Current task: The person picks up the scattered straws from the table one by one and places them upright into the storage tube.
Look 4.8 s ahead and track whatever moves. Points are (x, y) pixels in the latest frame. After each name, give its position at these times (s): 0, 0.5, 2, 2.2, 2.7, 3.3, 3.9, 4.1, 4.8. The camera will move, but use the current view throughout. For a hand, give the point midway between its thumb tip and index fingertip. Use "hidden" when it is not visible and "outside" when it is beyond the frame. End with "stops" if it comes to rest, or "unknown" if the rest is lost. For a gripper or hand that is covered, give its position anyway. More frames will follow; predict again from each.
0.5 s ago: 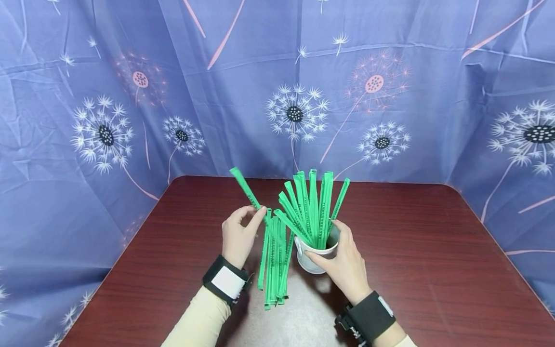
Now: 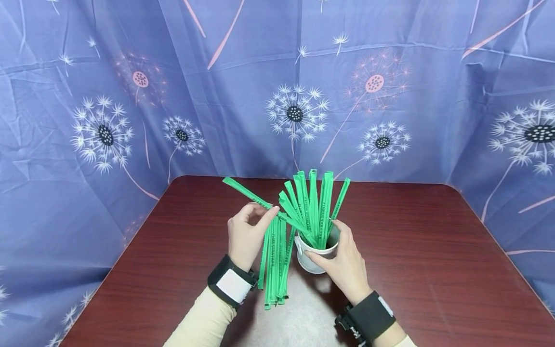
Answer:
green wrapped straw: (268, 206) (288, 221) (292, 225) (292, 225) (292, 225) (292, 225) hidden hidden hidden
green wrapped straw: (265, 251) hidden (265, 249) (265, 249) (265, 234) (262, 208) (261, 204) (272, 210) (295, 215)
left hand: (277, 211) (298, 231) (267, 244) (265, 242) (267, 232) (270, 214) (272, 211) (283, 218) (302, 230)

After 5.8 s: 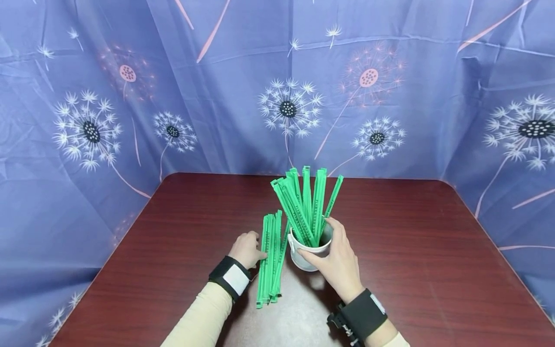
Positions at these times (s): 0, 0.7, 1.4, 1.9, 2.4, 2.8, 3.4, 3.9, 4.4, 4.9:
green wrapped straw: (263, 260) (256, 250) (264, 211) (273, 212) (286, 218) stops
green wrapped straw: hidden (263, 257) (263, 257) (263, 257) (263, 257) (263, 257) (263, 257) (262, 257) (258, 233) (259, 205)
left hand: (265, 246) (263, 236) (262, 203) (275, 210) (292, 226) (294, 227) (272, 240) (264, 241) (262, 226) (263, 199)

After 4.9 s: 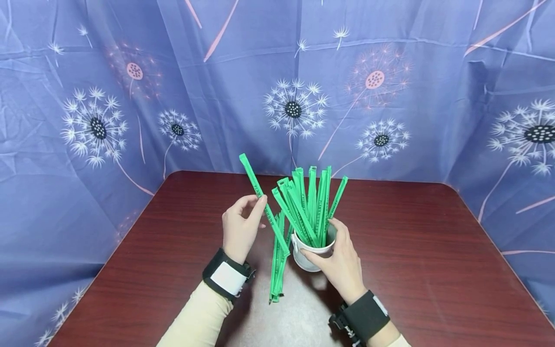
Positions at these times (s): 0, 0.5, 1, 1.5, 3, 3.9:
green wrapped straw: (265, 204) (293, 214) (301, 230) (295, 227) hidden hidden
green wrapped straw: hidden hidden hidden hidden (260, 236) (264, 202)
left hand: (268, 198) (302, 218) (316, 241) (305, 242) (266, 234) (269, 198)

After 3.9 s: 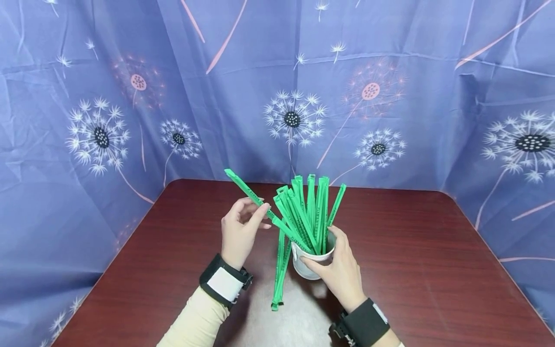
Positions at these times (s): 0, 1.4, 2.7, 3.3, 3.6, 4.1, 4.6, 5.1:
green wrapped straw: (265, 208) (291, 225) (290, 224) (290, 224) hidden hidden hidden hidden
green wrapped straw: (279, 269) hidden (267, 269) (270, 218) (268, 205) (273, 210) (289, 219) (293, 222)
left hand: (269, 204) (299, 238) (273, 255) (275, 214) (273, 205) (277, 207) (296, 230) (298, 234)

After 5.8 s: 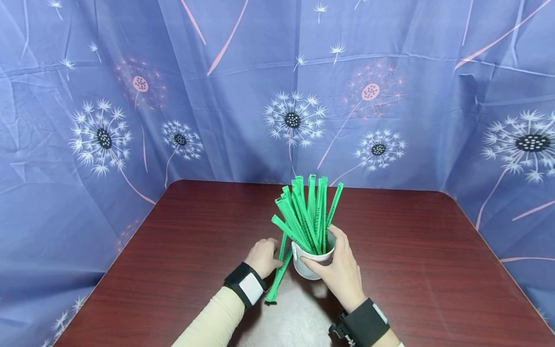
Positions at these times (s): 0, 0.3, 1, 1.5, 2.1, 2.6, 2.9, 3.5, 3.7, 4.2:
green wrapped straw: (280, 262) (280, 262) (270, 262) (265, 241) (268, 209) (264, 201) (275, 211) (286, 219) (291, 222) hidden
left hand: (282, 255) (278, 254) (272, 263) (267, 246) (273, 206) (267, 197) (279, 209) (294, 231) (296, 236) (289, 241)

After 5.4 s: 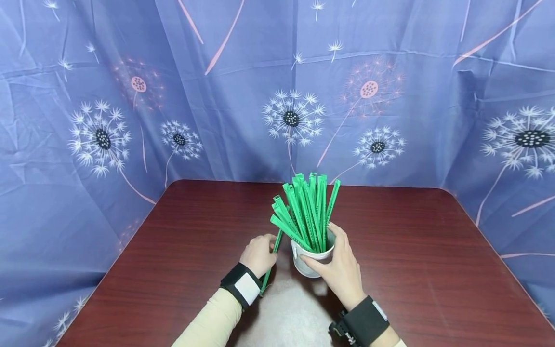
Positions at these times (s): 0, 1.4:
green wrapped straw: (273, 255) (271, 205)
left hand: (278, 247) (274, 204)

